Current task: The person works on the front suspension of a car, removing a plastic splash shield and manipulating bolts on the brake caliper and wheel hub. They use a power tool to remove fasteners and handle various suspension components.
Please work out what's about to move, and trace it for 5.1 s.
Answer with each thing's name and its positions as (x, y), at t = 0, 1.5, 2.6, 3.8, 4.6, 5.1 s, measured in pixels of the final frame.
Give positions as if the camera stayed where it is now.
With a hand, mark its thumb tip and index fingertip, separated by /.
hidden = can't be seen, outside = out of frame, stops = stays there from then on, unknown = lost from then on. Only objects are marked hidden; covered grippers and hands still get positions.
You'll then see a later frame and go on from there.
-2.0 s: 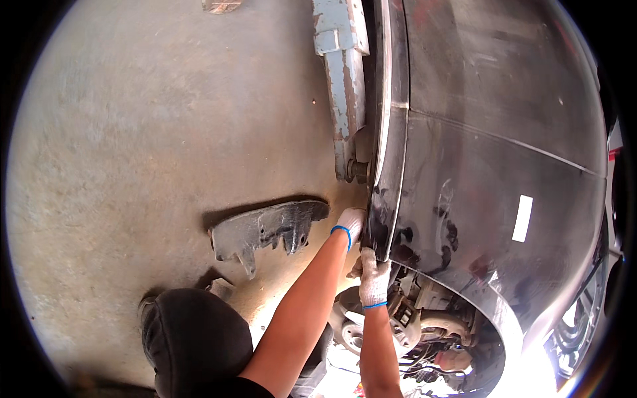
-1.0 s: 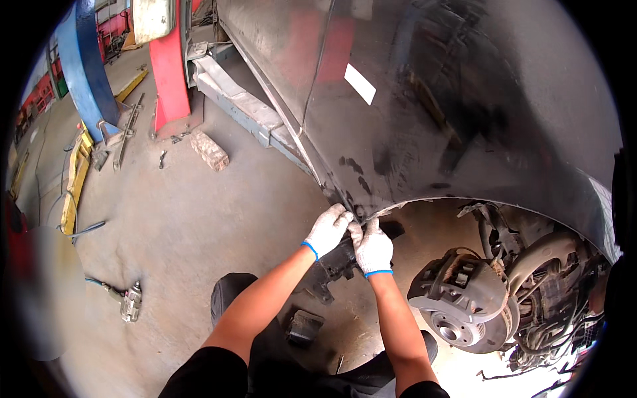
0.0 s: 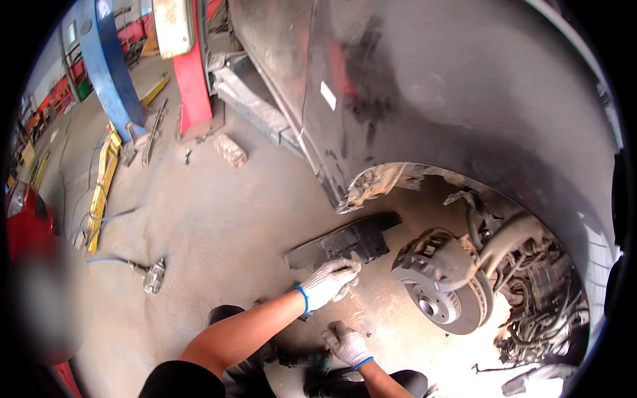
left hand: (354, 265)/(357, 267) (379, 335)/(381, 332) (369, 351)/(362, 344) (359, 350)/(347, 351) (364, 350)/(354, 351) (355, 343)/(353, 344)
right hand: (324, 336)/(331, 329) (371, 349)/(381, 336) (366, 351)/(375, 342) (360, 354)/(366, 346) stops

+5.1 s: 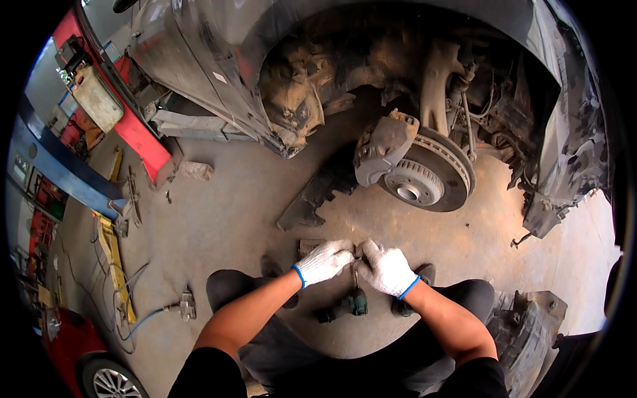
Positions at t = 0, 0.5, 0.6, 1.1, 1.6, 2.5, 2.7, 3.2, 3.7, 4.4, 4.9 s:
left hand: (351, 255)/(353, 259) (347, 234)/(347, 246) (333, 222)/(337, 232) (307, 211)/(315, 210) (299, 211)/(303, 205) (349, 225)/(366, 236) (359, 224)/(373, 235) (364, 234)/(369, 248) (351, 222)/(358, 242) (311, 202)/(314, 206) (360, 251)/(366, 246)
right hand: (360, 263)/(364, 253) (361, 261)/(367, 252) (362, 259)/(369, 251) (359, 259)/(364, 251) (358, 259)/(364, 250) (354, 265)/(354, 250) (360, 258)/(360, 250) (368, 251)/(369, 246) (369, 247)/(374, 242) (366, 254)/(369, 239) (360, 268)/(363, 243)

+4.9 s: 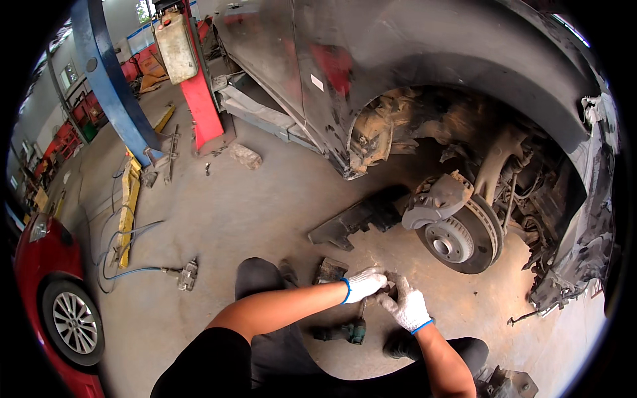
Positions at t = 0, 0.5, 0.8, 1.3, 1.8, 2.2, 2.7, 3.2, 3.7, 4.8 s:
left hand: (385, 284)/(391, 282) (384, 265)/(388, 264) (379, 247)/(389, 246) (383, 268)/(398, 264) (388, 284)/(394, 285) (375, 254)/(385, 250) (379, 239)/(380, 242) (282, 204)/(288, 208) (211, 190)/(210, 196) (213, 178)/(212, 183)
right hand: (383, 298)/(393, 277) (384, 293)/(396, 278) (390, 287)/(401, 272) (389, 288)/(394, 274) (392, 290)/(395, 275) (401, 285)/(405, 273) (389, 279)/(390, 274) (308, 216)/(309, 217) (246, 139)/(252, 139) (218, 168)/(216, 166)

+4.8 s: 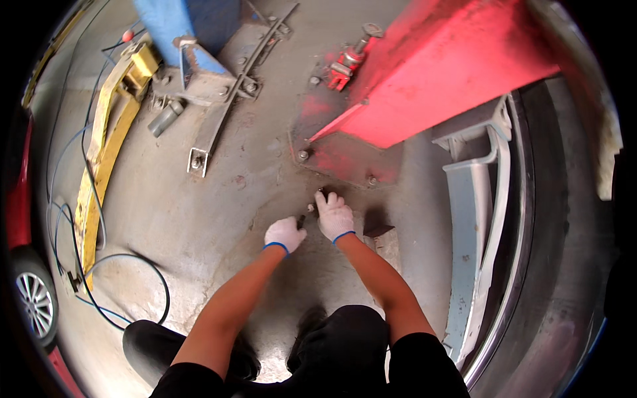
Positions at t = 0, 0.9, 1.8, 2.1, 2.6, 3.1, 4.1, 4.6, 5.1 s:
bunch of dark wheel bolts: (302, 220) (417, 380) outside outside outside outside stops
single dark wheel bolt: (322, 193) outside outside outside outside outside outside stops
left hand: (303, 233)/(293, 229) (404, 376)/(405, 376) outside outside outside outside outside stops
right hand: (325, 209)/(323, 197) outside outside outside outside outside outside stops

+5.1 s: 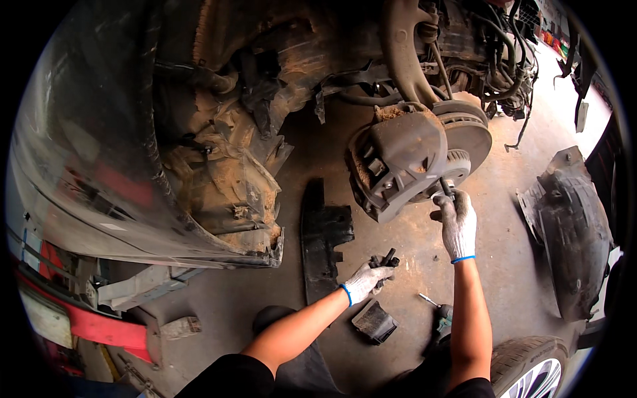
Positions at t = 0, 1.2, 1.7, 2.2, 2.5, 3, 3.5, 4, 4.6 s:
bunch of dark wheel bolts: (384, 262) (382, 265) (381, 270) (382, 291) (389, 298) stops
left hand: (391, 270)/(390, 274) (388, 273)/(388, 274) (387, 278)/(386, 278) (383, 301)/(381, 297) (389, 306)/(385, 300) (381, 305)/(378, 298) (379, 306)/(377, 298) (380, 307)/(379, 298) (382, 303)/(381, 293)
right hand: (446, 197)/(445, 194) (445, 190)/(446, 199) (446, 186)/(443, 200) (439, 186)/(434, 195) (442, 188)/(438, 192) (446, 187)/(438, 192) (445, 187)/(438, 192) (445, 186)/(438, 190) (455, 196)/(450, 204)

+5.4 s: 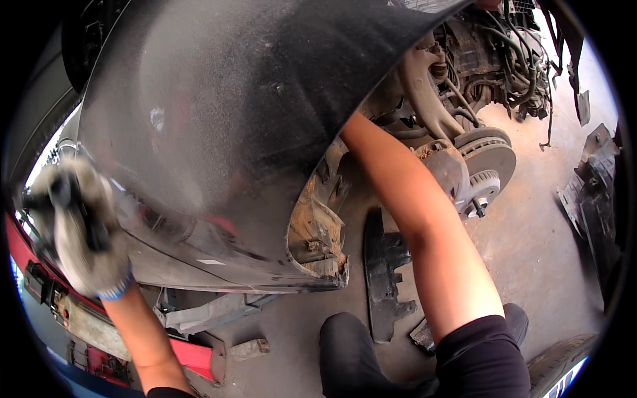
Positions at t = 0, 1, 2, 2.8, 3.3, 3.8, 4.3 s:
bunch of dark wheel bolts: (68, 204) (76, 56) (60, 52) (69, 43) hidden hidden (84, 43)
left hand: (71, 202)/(62, 163) (88, 53)/(95, 33) (92, 64)/(84, 44) (87, 53)/(92, 36) (85, 54)/(85, 37) (73, 63)/(75, 44) (99, 29)/(95, 21)
right hand: (316, 91)/(320, 86) (317, 139)/(324, 142) (306, 96)/(308, 102) (313, 115)/(317, 116) (317, 119)/(324, 111) (308, 112)/(305, 102) (338, 269)/(338, 257)

